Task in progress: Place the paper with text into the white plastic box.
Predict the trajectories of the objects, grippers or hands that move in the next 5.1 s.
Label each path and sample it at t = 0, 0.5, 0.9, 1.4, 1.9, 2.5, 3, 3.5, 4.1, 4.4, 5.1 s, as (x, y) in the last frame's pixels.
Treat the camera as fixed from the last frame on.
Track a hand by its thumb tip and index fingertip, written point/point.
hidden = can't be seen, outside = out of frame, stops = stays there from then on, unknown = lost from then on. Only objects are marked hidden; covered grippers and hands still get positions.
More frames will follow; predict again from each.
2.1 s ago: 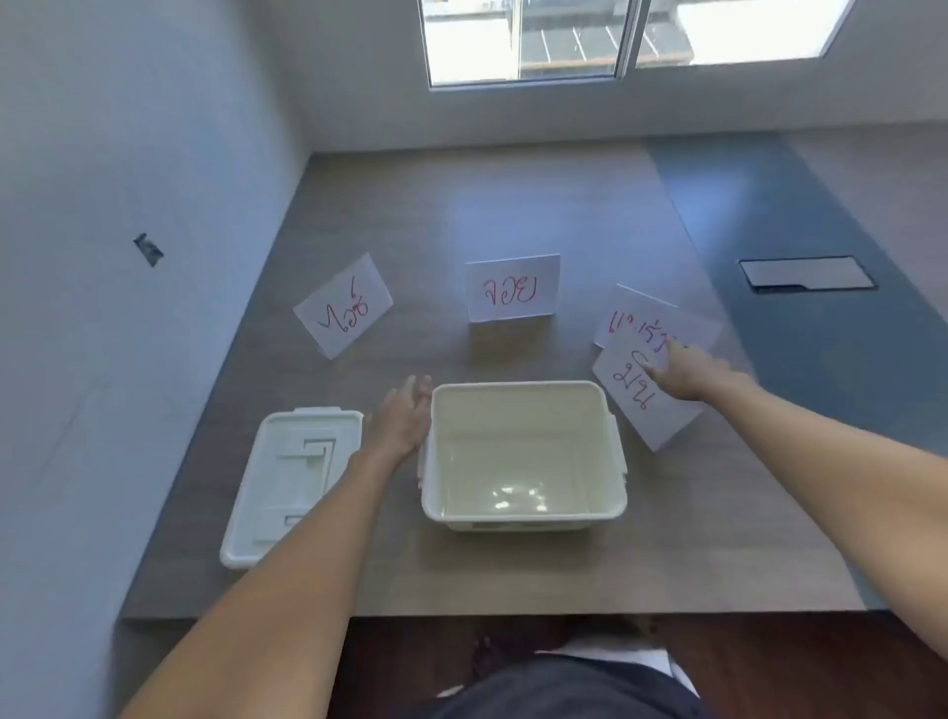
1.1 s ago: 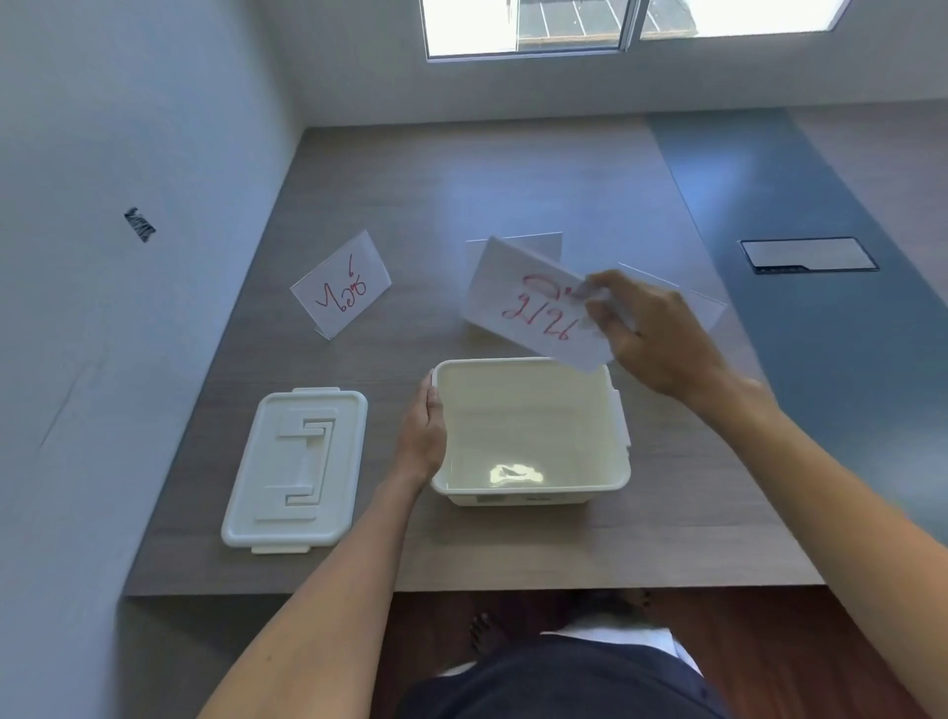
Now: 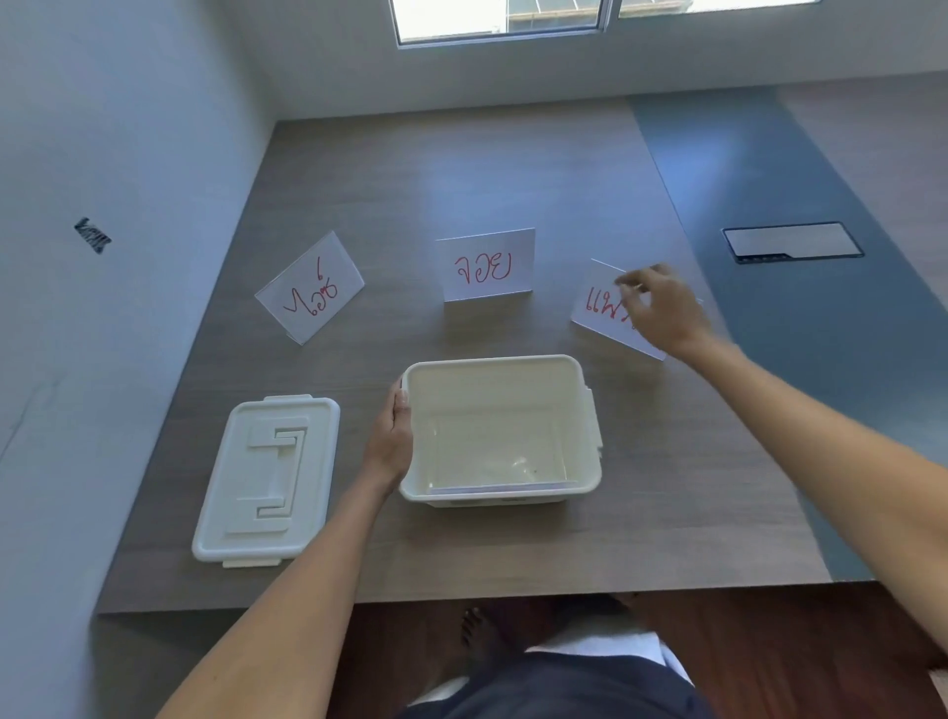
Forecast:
white name card reading แพรวา: (622, 310) (631, 310) (600, 268) (505, 398) (494, 484) (502, 482) (502, 482) (502, 482) (502, 482) hidden hidden
white name card reading จอย: (487, 264) (487, 264) (487, 264) (487, 264) (487, 264) (478, 260) (478, 269) (465, 232) (489, 419) (485, 478) (497, 476)
left hand: (402, 391)/(412, 373) (401, 393)/(404, 376) (401, 393)/(409, 379) (402, 390)/(413, 381) (401, 394)/(418, 388) (401, 396)/(424, 403) (401, 394)/(423, 388) (401, 394)/(422, 401) stops
right hand: (625, 292)/(619, 289) (675, 323)/(677, 317) (650, 282)/(644, 282) (585, 392)/(568, 374) (554, 462)/(531, 468) (504, 245)/(507, 235) (526, 257)/(509, 243) (517, 216)/(501, 215) (546, 405)/(521, 391) (531, 465)/(508, 462) (402, 288)/(392, 276)

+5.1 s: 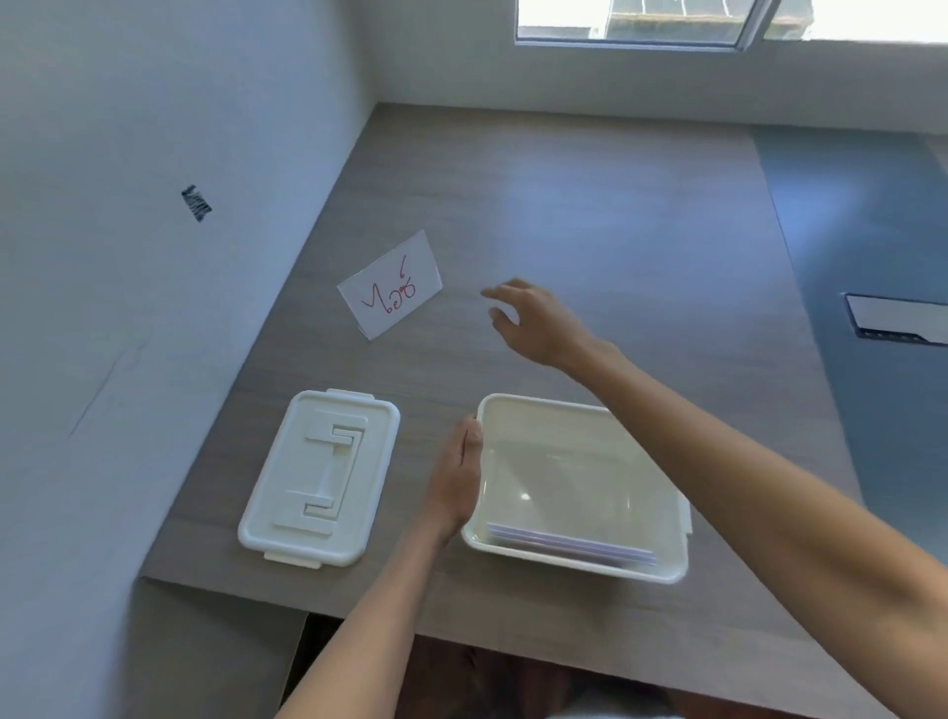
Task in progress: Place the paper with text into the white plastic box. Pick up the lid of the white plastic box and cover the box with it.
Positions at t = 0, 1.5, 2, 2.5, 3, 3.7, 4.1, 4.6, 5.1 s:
white name card reading ไอซ์: (390, 283) (462, 273) (580, 454) (543, 529) (576, 527) stops
white plastic lid with handle: (321, 476) (321, 476) (321, 476) (321, 476) (321, 476) (321, 476) (327, 480) (326, 405) (544, 365)
left hand: (474, 426)/(492, 436) (473, 429)/(483, 453) (473, 427)/(483, 412) (476, 429)/(490, 423) (447, 433)/(433, 405) (258, 551)/(226, 552) (278, 543)/(246, 561) (234, 461)/(216, 460) (439, 366)/(422, 341)
right hand: (496, 313)/(486, 296) (504, 256)/(482, 238) (641, 458)/(612, 427) (592, 534)/(567, 512) (531, 406)/(528, 376) (341, 412)/(350, 384) (326, 410)/(350, 396) (366, 320)/(378, 336) (663, 319)/(662, 349)

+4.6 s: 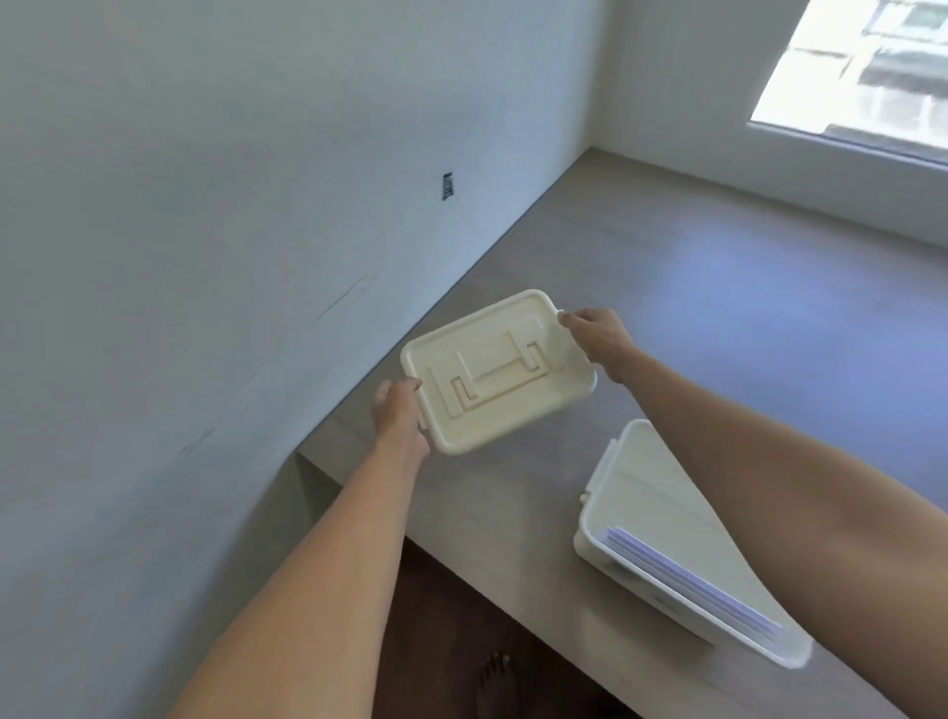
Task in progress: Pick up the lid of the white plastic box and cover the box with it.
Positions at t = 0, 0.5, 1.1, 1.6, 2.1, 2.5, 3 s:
white plastic lid with handle: (499, 371) (721, 407) (707, 530) (699, 529) (700, 527) (705, 507) (722, 468)
white plastic box: (687, 546) (687, 546) (687, 546) (687, 546) (678, 549) (684, 530) (704, 495)
left hand: (422, 384)/(402, 380) (621, 371)/(606, 346) (612, 472)/(616, 438) (621, 471)/(603, 460) (622, 465)/(617, 457) (627, 446)/(614, 430) (615, 391)/(614, 401)
right hand: (560, 314)/(559, 332) (870, 406)/(860, 433) (846, 560)/(831, 576) (834, 557)/(792, 596) (839, 564)/(817, 589) (843, 541)/(823, 563) (880, 510)/(846, 524)

